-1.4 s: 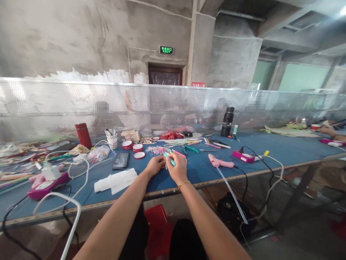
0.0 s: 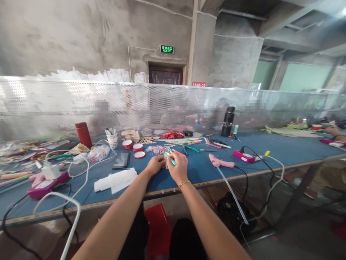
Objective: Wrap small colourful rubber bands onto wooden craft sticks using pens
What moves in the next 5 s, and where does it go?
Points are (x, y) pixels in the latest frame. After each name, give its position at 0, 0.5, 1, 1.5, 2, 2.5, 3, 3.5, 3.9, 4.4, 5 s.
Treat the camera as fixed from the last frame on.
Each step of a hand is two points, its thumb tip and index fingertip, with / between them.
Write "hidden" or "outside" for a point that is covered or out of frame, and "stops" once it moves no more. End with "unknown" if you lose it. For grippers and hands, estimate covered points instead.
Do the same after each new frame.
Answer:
teal pen: (171, 159) (171, 159) (172, 159) (171, 159) (172, 158) (169, 149) (169, 153) stops
left hand: (169, 161)/(165, 163) (168, 161)/(165, 164) (169, 161)/(165, 164) (169, 161)/(165, 163) (169, 160)/(166, 163) (163, 158)/(162, 161) stops
right hand: (169, 158)/(169, 158) (169, 158)/(169, 158) (170, 157)/(170, 158) (170, 158)/(170, 158) (170, 157)/(170, 158) (166, 148)/(165, 147) (167, 152)/(165, 150) (165, 153)/(165, 155) stops

